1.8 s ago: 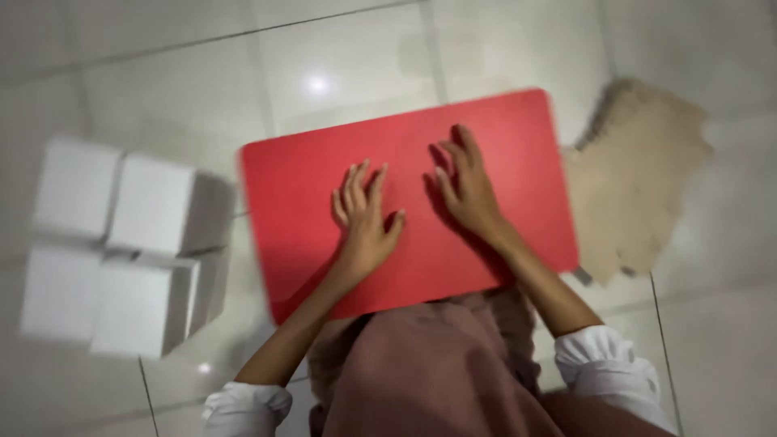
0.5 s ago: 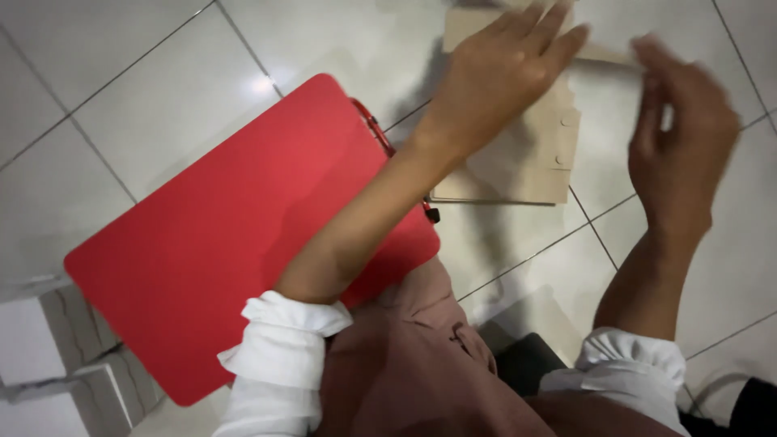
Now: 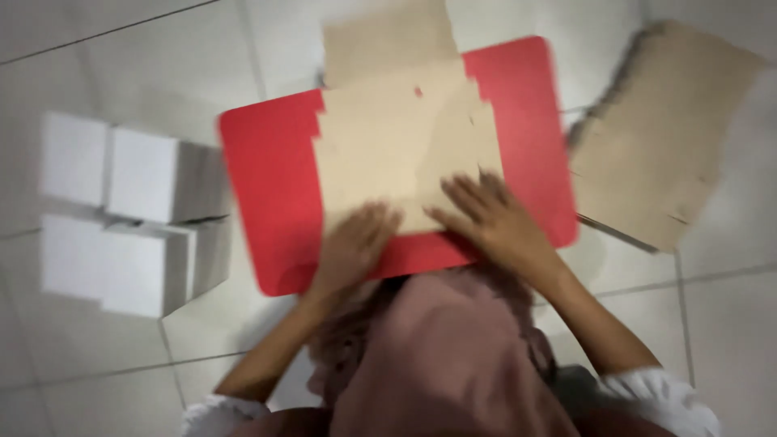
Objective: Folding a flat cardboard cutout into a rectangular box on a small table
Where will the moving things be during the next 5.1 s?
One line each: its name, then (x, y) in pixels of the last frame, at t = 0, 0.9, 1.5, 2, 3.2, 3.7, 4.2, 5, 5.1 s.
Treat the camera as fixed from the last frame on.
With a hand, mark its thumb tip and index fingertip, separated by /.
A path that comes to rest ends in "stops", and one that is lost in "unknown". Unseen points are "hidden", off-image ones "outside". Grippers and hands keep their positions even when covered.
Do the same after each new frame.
brown and white cardboard box cutout: (403, 127) (387, 131) (390, 127) (383, 132) (368, 115) (373, 112) (368, 139) (389, 113) (390, 116)
left hand: (384, 233)/(397, 214) (385, 206)/(380, 168) (335, 191)/(322, 154) (351, 210)/(311, 170) (412, 277)/(390, 184) (313, 218)/(327, 199) (311, 225)/(303, 216) (361, 150)/(359, 113) (321, 150)/(301, 114)
right hand: (456, 224)/(430, 211) (400, 199)/(400, 154) (423, 187)/(423, 147) (437, 187)/(430, 155) (405, 221)/(398, 179) (472, 197)/(459, 179) (479, 184)/(488, 179) (406, 140)/(407, 102) (440, 123)/(456, 81)

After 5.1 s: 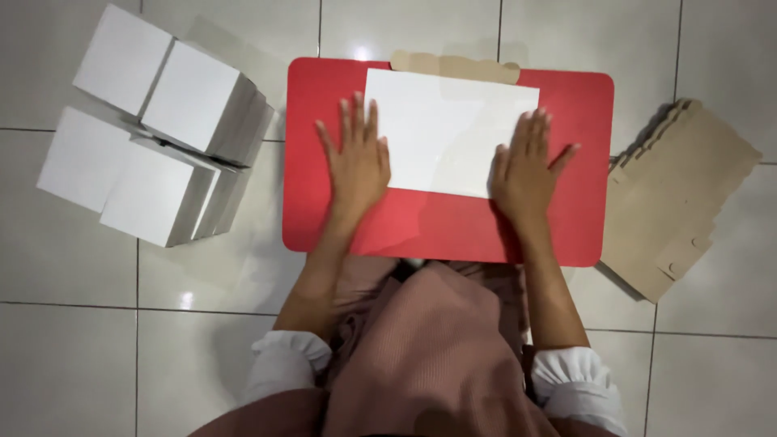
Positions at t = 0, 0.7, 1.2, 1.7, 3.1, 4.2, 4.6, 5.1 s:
brown and white cardboard box cutout: (449, 129) (457, 130) (464, 114) (453, 152) (439, 140) (441, 174) (451, 145) (446, 143)
left hand: (380, 142)/(372, 103) (382, 145)/(365, 106) (374, 150)/(348, 103) (360, 201)/(346, 167) (436, 237)/(426, 187) (363, 190)/(359, 196) (384, 180)/(360, 152) (414, 158)/(409, 120)
right hand: (502, 147)/(527, 112) (521, 127)/(547, 106) (565, 142)/(592, 121) (590, 214)/(577, 183) (457, 209)/(465, 171) (504, 200)/(501, 196) (506, 184)/(543, 157) (483, 163)/(494, 128)

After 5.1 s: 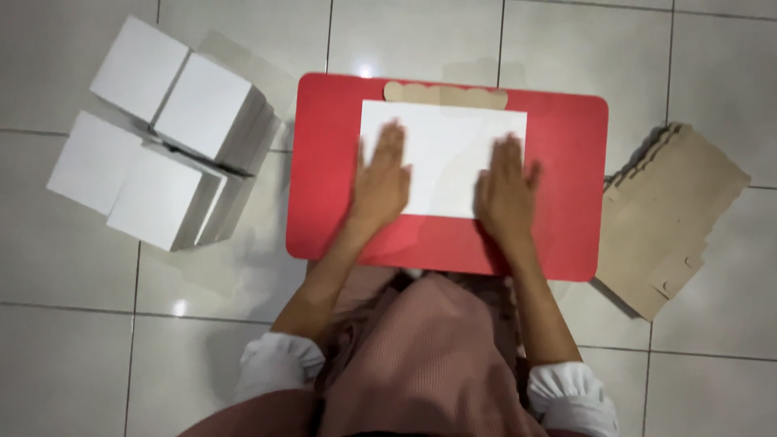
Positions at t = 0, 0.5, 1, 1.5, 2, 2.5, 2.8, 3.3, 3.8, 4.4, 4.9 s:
brown and white cardboard box cutout: (443, 154) (439, 158) (437, 157) (441, 153) (446, 148) (459, 151) (466, 152) (444, 163) (429, 171) (415, 166) (439, 139)
left hand: (412, 169)/(408, 132) (399, 154)/(390, 116) (422, 155)/(424, 112) (434, 142)/(432, 105) (428, 83)/(429, 81) (423, 70)/(426, 68) (462, 145)/(445, 141) (490, 185)/(476, 171) (470, 194)/(472, 176) (469, 194)/(472, 175) (472, 180)/(482, 175)
right hand: (479, 174)/(489, 140) (476, 153)/(493, 118) (424, 132)/(427, 106) (459, 133)/(463, 102) (511, 108)/(541, 67) (536, 140)/(546, 123) (556, 131)/(561, 129) (511, 164)/(524, 168) (484, 193)/(494, 197) (479, 190)/(483, 187) (556, 153)/(566, 137)

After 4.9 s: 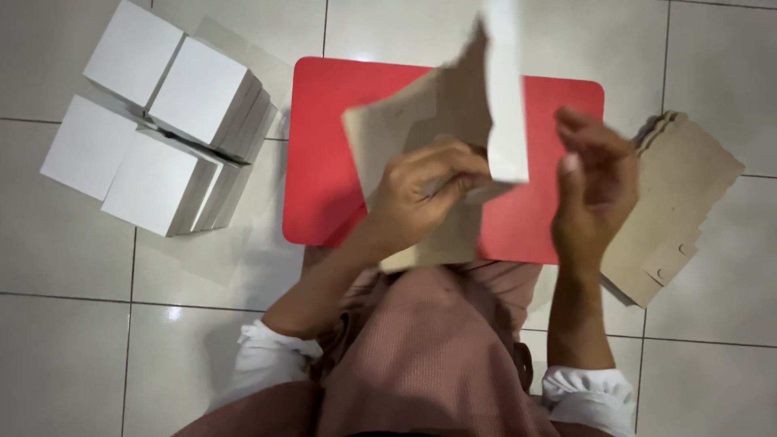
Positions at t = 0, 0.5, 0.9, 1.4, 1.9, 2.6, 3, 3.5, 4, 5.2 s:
brown and white cardboard box cutout: (443, 134) (453, 164) (448, 170) (443, 170) (441, 167) (438, 170) (435, 176) (450, 183) (447, 158) (437, 145)
left hand: (476, 176)/(487, 171) (377, 259)/(384, 191) (458, 225)/(472, 180) (467, 242)/(481, 191) (463, 244)/(481, 197) (456, 247)/(485, 203) (437, 225)/(500, 230) (455, 241)/(510, 255) (423, 274)/(444, 250) (443, 209)/(458, 182)
right hand: (563, 150)/(573, 134) (548, 161)/(555, 151) (497, 208)/(507, 201) (499, 204)/(509, 209) (494, 202)/(500, 213) (480, 213)/(491, 224) (495, 227)/(492, 189) (509, 247)/(505, 237) (455, 248)/(450, 245) (562, 111)/(555, 91)

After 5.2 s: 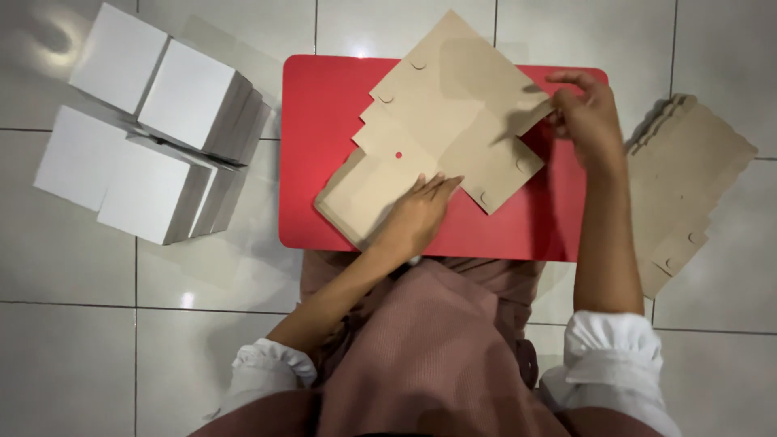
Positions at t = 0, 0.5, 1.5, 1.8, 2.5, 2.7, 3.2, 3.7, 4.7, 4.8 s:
brown and white cardboard box cutout: (431, 140) (408, 141) (403, 136) (404, 133) (405, 128) (411, 124) (403, 117) (399, 122) (426, 122) (440, 127)
left hand: (440, 205)/(454, 176) (428, 235)/(439, 190) (425, 189)/(437, 174) (430, 191)/(445, 173) (440, 210)/(442, 160) (440, 196)/(445, 174) (433, 178)/(431, 174) (435, 183)/(430, 179) (455, 196)/(449, 198) (457, 192)/(449, 197)
right hand: (558, 100)/(550, 79) (440, 209)/(467, 171) (456, 191)/(459, 191) (458, 185)/(458, 187) (445, 185)/(468, 174) (467, 174)/(480, 172) (456, 182)/(459, 181) (456, 181)/(457, 178) (543, 153)/(526, 115) (551, 164)/(528, 120)

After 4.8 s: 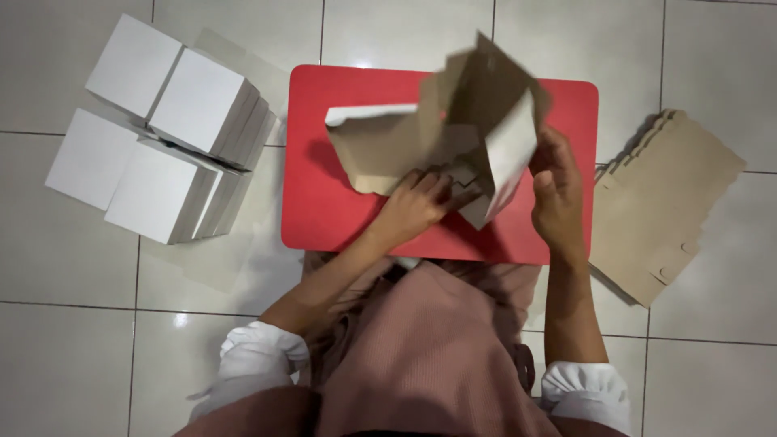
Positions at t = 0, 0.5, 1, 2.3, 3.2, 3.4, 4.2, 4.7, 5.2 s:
brown and white cardboard box cutout: (443, 134) (468, 159) (473, 156) (441, 159) (451, 169) (450, 169) (444, 168) (449, 166) (450, 163)
left hand: (457, 198)/(450, 202) (455, 193)/(481, 158) (457, 118)/(470, 124) (458, 172)/(450, 151) (457, 184)/(449, 163) (462, 187)/(453, 168) (461, 195)/(457, 183) (485, 202)/(492, 210) (478, 185)/(488, 183)
right hand: (550, 170)/(528, 128) (517, 167)/(528, 137) (528, 152)/(514, 155) (461, 178)/(471, 143) (482, 151)/(484, 148) (482, 150)/(483, 151) (470, 172)/(468, 157) (467, 172)/(474, 131) (480, 180)/(489, 137)

